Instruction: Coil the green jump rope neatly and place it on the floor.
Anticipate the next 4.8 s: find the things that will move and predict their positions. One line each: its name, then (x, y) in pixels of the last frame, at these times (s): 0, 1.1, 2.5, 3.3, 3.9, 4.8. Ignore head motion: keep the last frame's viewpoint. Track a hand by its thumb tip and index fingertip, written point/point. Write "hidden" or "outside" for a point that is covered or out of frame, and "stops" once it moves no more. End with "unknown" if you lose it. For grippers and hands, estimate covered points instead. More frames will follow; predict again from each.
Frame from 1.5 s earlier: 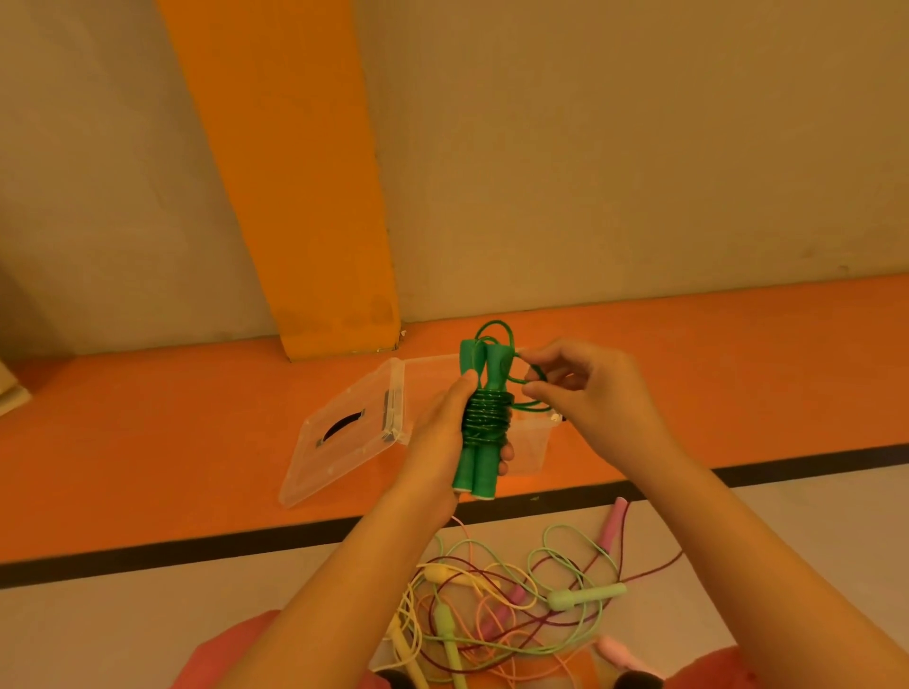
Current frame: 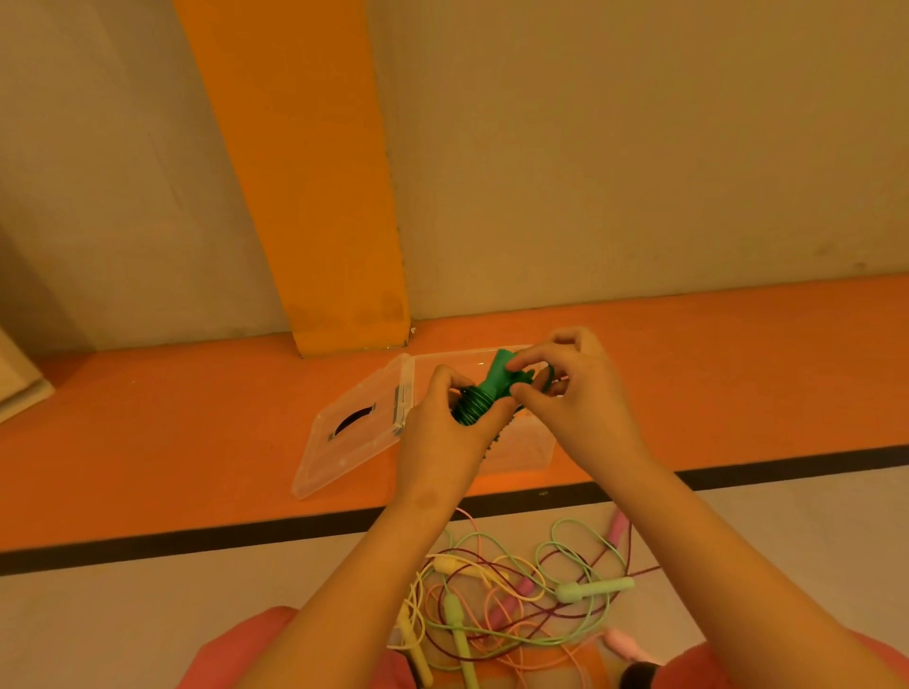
dark green jump rope: (483, 398) (510, 373) (528, 405) (516, 407) (524, 416) (520, 426)
left hand: (519, 394)/(479, 394) (525, 359)/(502, 371) (535, 444)/(526, 369) (506, 414)/(482, 391) (465, 390)/(490, 389) (511, 448)/(502, 407)
right hand: (511, 383)/(504, 368) (512, 347)/(530, 318) (544, 352)/(551, 338) (525, 386)/(517, 366) (531, 395)/(523, 371) (526, 400)/(519, 369)

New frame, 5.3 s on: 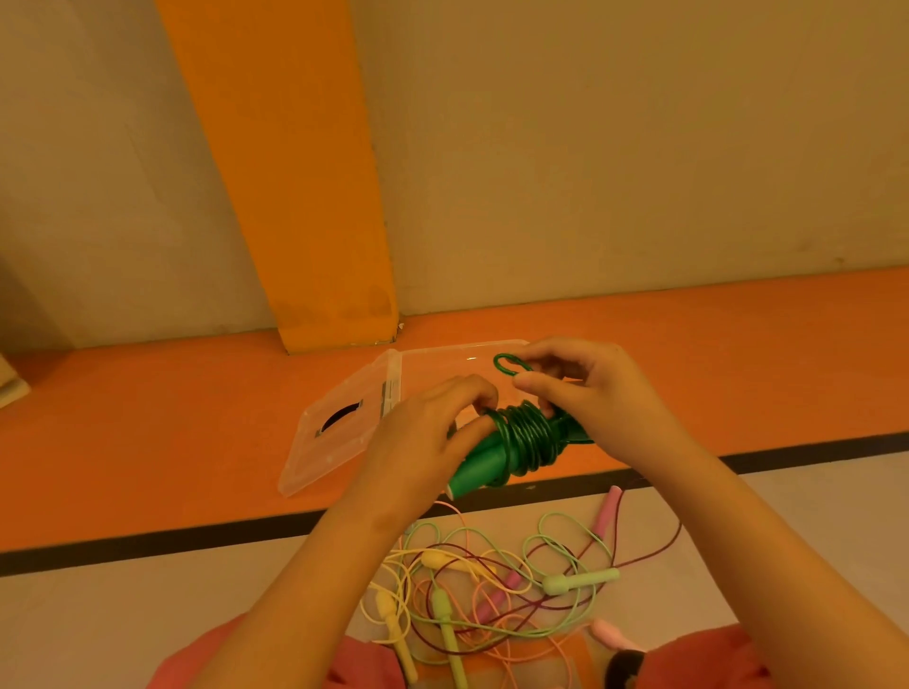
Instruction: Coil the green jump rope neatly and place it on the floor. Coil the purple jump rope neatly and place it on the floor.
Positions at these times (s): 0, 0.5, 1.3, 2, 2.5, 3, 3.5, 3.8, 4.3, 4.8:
dark green jump rope: (521, 438) (493, 426) (482, 402) (488, 345) (493, 341) (495, 351) (498, 351) (467, 364) (462, 452) (468, 481)
left hand: (493, 415)/(497, 410) (461, 393)/(466, 401) (452, 386)/(457, 398) (461, 388)/(446, 408) (438, 350)/(443, 381) (439, 355)/(454, 389) (457, 367)/(451, 351) (455, 366)/(454, 365) (453, 455)/(457, 454) (456, 495)/(455, 483)
right hand: (511, 381)/(508, 362) (497, 397)/(489, 386) (460, 418)/(455, 373) (535, 344)/(533, 316) (537, 324)/(486, 343) (491, 374)/(497, 344) (480, 377)/(509, 337) (477, 382)/(481, 355) (467, 465)/(467, 453) (472, 496)/(472, 483)

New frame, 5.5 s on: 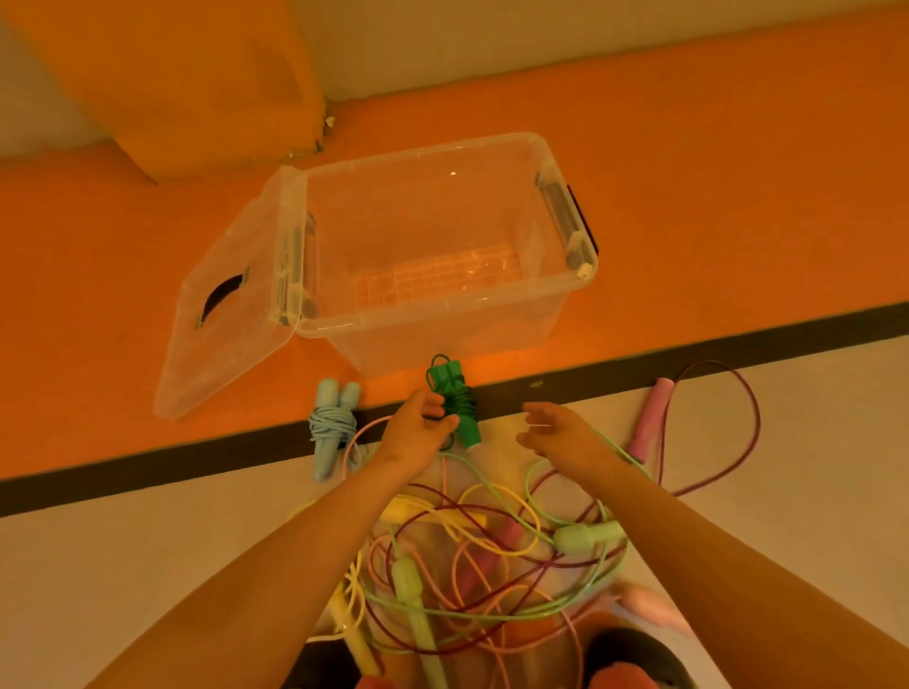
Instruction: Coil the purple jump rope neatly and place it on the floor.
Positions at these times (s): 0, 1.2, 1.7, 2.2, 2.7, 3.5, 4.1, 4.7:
purple jump rope: (571, 504) (564, 469) (559, 426) (591, 327) hidden hidden hidden hidden
pale green jump rope: (500, 561) (500, 561) (522, 529) hidden hidden hidden hidden hidden
yellow jump rope: (405, 540) (405, 540) (369, 606) outside outside outside hidden hidden
left hand: (453, 418)/(441, 405) (510, 525)/(503, 510) (509, 423)/(514, 408) (334, 335)/(390, 239) unknown
right hand: (516, 436)/(522, 408) (569, 455)/(566, 451) (580, 391)/(575, 394) (662, 120)/(616, 118) unknown

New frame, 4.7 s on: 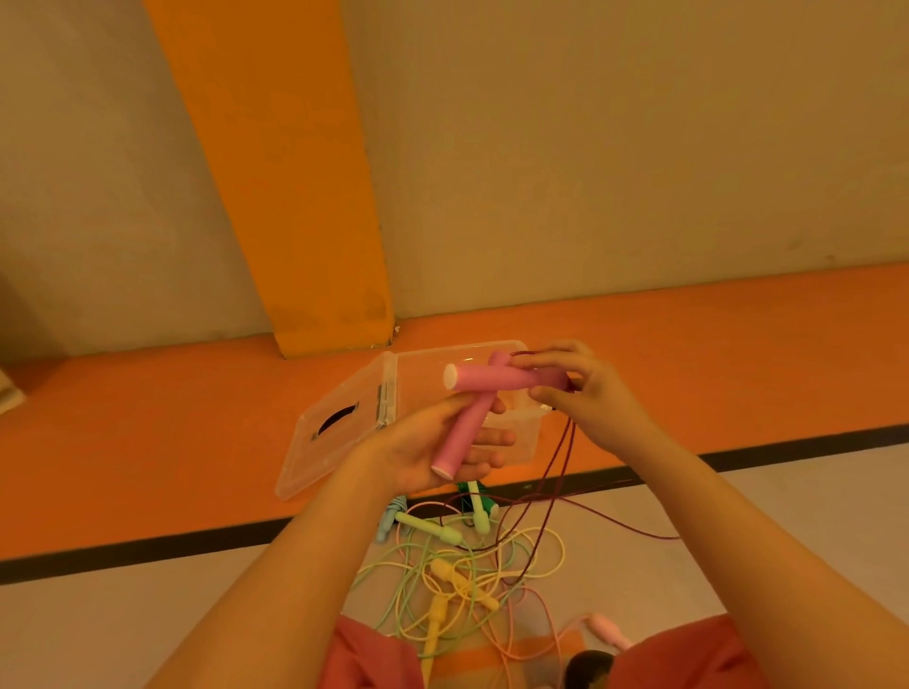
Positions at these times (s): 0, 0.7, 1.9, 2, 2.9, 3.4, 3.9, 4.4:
purple jump rope: (486, 395) (489, 428) (438, 360) (433, 361) (452, 365) (457, 380) (499, 412) (402, 339)
left hand: (487, 389)/(506, 410) (514, 443)/(531, 414) (474, 353)/(470, 357) (469, 355)/(468, 354) (485, 355)/(489, 358) (494, 382)/(496, 381) (527, 433)/(530, 437) (446, 351)/(437, 350)
right hand: (527, 392)/(513, 358) (522, 389)/(514, 357) (492, 499)/(484, 497) (507, 467)/(506, 487) (474, 453)/(471, 461) (532, 405)/(539, 431) (533, 327)/(515, 296) (499, 394)/(483, 434)

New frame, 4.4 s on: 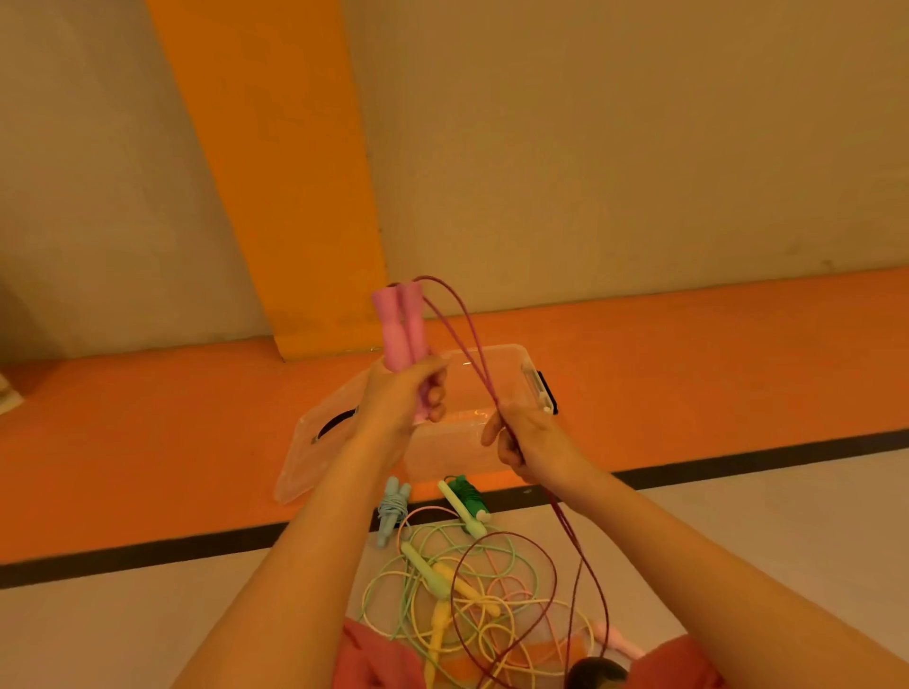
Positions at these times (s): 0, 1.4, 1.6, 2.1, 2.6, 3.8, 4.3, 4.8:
purple jump rope: (406, 345) (485, 470) (488, 480) (463, 409) (418, 406) (484, 440) (448, 400) (473, 449)
left hand: (450, 358)/(441, 357) (495, 531)/(496, 497) (479, 540)/(494, 515) (481, 464)/(500, 438) (447, 429)/(440, 410) (509, 480)/(517, 451) (464, 391)/(468, 378) (503, 489)/(478, 457)
right hand: (502, 401)/(487, 441) (490, 420)/(501, 425) (500, 431)/(508, 431) (515, 404)/(508, 416) (503, 439)/(495, 435) (527, 417)/(538, 433) (513, 434)/(513, 444) (503, 453)/(493, 453)

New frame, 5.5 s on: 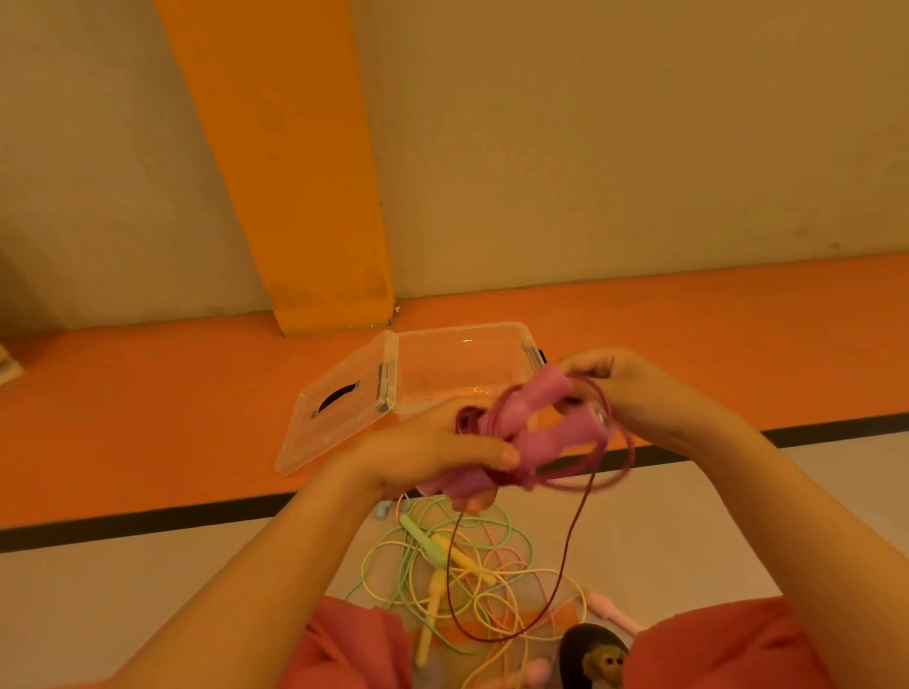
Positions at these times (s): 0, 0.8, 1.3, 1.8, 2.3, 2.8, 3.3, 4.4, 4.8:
purple jump rope: (511, 438) (475, 415) (530, 475) (480, 380) (506, 471) (507, 429) (518, 450) (451, 387) (497, 449)
left hand: (522, 468)/(534, 450) (494, 450)/(469, 427) (543, 481)/(549, 488) (493, 371)/(505, 385) (507, 505)/(503, 477) (532, 455)/(503, 406) (552, 496)/(552, 437) (474, 377)/(469, 371) (540, 482)/(507, 451)
right hand: (543, 387)/(544, 402) (503, 398)/(502, 391) (535, 391)/(537, 413) (533, 391)/(536, 415) (518, 458)/(518, 442) (512, 411)/(522, 411) (499, 432)/(505, 430) (543, 398)/(538, 390) (522, 436)/(517, 436)

